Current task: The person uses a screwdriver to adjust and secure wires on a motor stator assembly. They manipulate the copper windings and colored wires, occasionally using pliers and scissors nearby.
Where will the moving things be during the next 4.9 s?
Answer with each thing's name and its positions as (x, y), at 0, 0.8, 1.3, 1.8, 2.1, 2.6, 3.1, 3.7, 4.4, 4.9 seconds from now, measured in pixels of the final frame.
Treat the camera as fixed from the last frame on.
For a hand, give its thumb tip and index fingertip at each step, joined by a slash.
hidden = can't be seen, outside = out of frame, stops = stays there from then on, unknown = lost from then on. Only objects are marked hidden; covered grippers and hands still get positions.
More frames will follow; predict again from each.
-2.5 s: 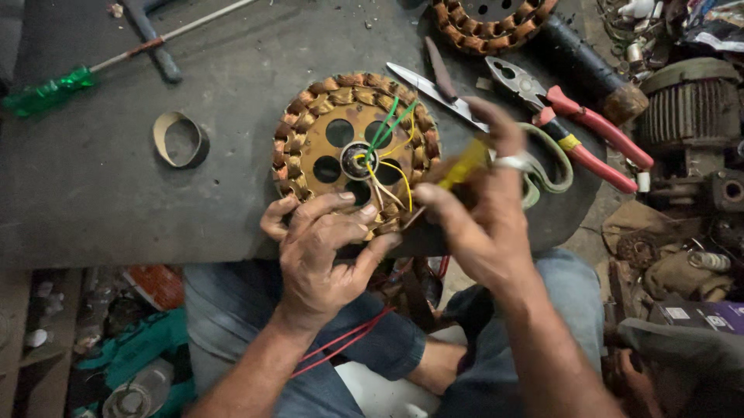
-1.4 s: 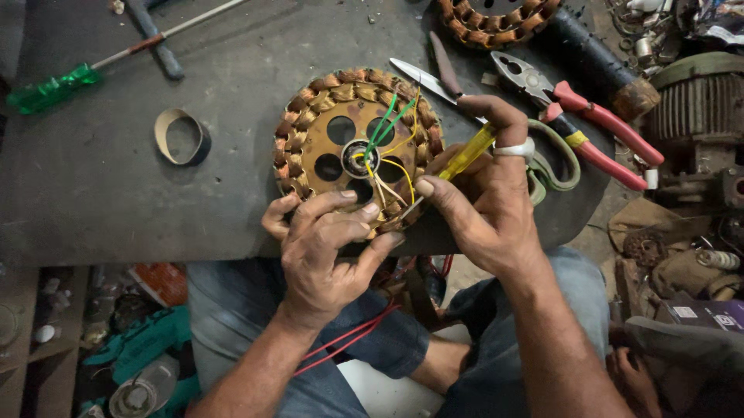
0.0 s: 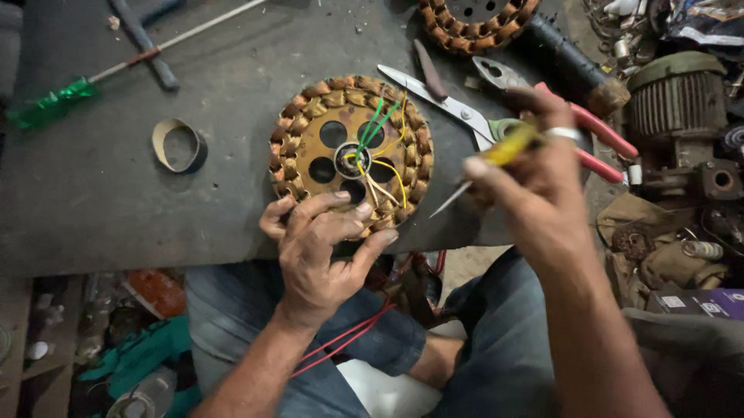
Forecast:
yellow-handled screwdriver: (488, 165) (465, 263) (424, 248) (421, 246) (420, 246) (418, 244) (415, 243) (416, 244) (406, 249) (413, 242)
left hand: (391, 234)/(358, 227) (397, 231)/(363, 224) (397, 235)/(364, 226) (397, 236)/(364, 226) (397, 236)/(363, 226) (397, 236)/(361, 225) (394, 235)/(367, 225) (388, 236)/(395, 226) (392, 235)/(371, 216) (395, 234)/(371, 213)
right hand: (463, 175)/(502, 105) (455, 267)/(473, 238) (436, 271)/(423, 239) (431, 270)/(420, 238) (431, 270)/(420, 239) (427, 269)/(417, 238) (426, 270)/(414, 237) (427, 266)/(413, 234) (424, 275)/(409, 244) (426, 266)/(413, 237)

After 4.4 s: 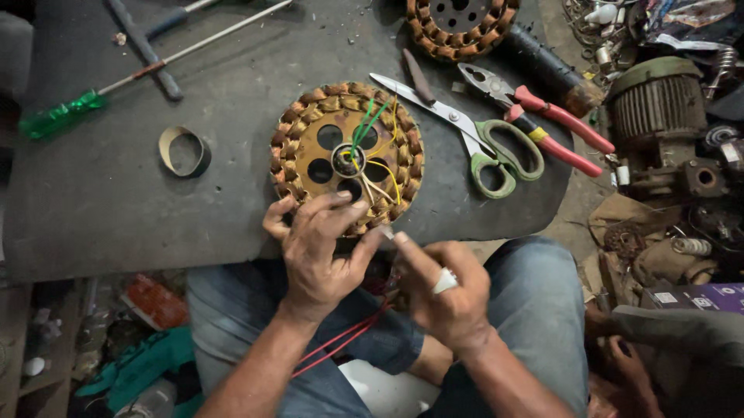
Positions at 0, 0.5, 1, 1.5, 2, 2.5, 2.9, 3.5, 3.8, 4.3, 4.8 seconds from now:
yellow-handled screwdriver: (398, 243) (406, 238) (408, 240) (406, 237) (409, 240) (406, 240) (464, 226) (436, 157) (445, 148) stops
left hand: (383, 230)/(363, 210) (386, 228)/(363, 207) (383, 229)/(359, 205) (380, 229)/(381, 212) (385, 227)/(372, 219) (383, 230)/(374, 213) (379, 232)/(371, 227) (367, 229)/(360, 222) (369, 229)/(366, 220) (363, 235)/(355, 231) (364, 245)/(356, 238)
right hand: (415, 267)/(399, 236) (417, 259)/(403, 230) (420, 256)/(404, 229) (418, 254)/(402, 224) (415, 253)/(406, 222) (416, 253)/(402, 226) (451, 225)/(457, 197) (431, 165)/(428, 129) (416, 223)/(423, 197) (406, 238)/(418, 205) (412, 244)/(422, 213)

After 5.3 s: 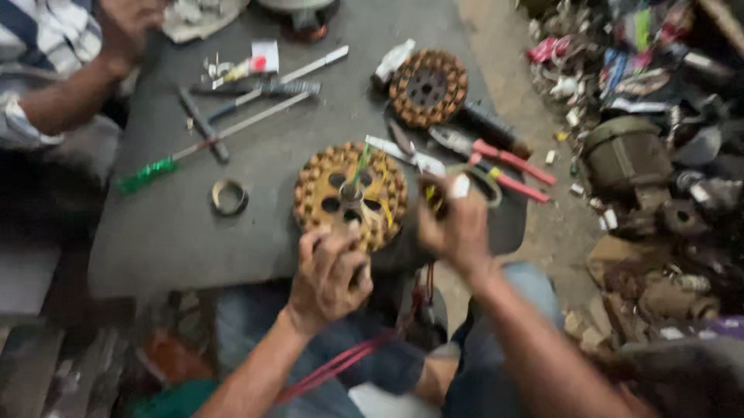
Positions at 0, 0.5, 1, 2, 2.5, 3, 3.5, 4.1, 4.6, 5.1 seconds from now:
folded brown sandpaper strip: (399, 136) (391, 120) (445, 252) (383, 256) (400, 263) (387, 258) (397, 272) (384, 258) (392, 258) (377, 252)
copper-wound stator with colored lead wires: (350, 197) (349, 184) (353, 179) (345, 180) stops
left hand: (369, 266)/(362, 250) (371, 245)/(368, 234) (370, 242)/(381, 226) (359, 239)/(354, 236) (371, 239)/(355, 235) stops
right hand: (421, 197)/(427, 176) (412, 122)/(411, 106) (463, 256)/(452, 242) (389, 247)/(392, 235) (407, 248)/(420, 230) (393, 239)/(398, 231) (399, 255)/(409, 241) (391, 252)/(390, 239) (389, 255)/(396, 240) (380, 245)/(378, 231)

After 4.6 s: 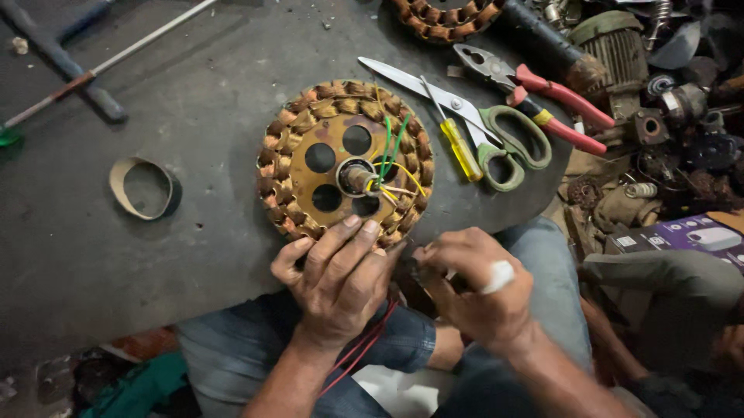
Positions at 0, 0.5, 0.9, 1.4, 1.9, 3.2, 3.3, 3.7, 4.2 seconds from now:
folded brown sandpaper strip: (428, 276) (411, 276) (414, 273) (417, 270) (446, 274) (447, 277) (441, 277) (411, 277) (411, 276)
right hand: (419, 268)/(431, 253) (411, 262)/(409, 247) (424, 269)/(414, 254) (425, 268)/(422, 261) (434, 248)/(446, 235) (437, 246)/(447, 228) (442, 251)/(440, 244) (423, 265)/(401, 252) (426, 273)/(412, 261)

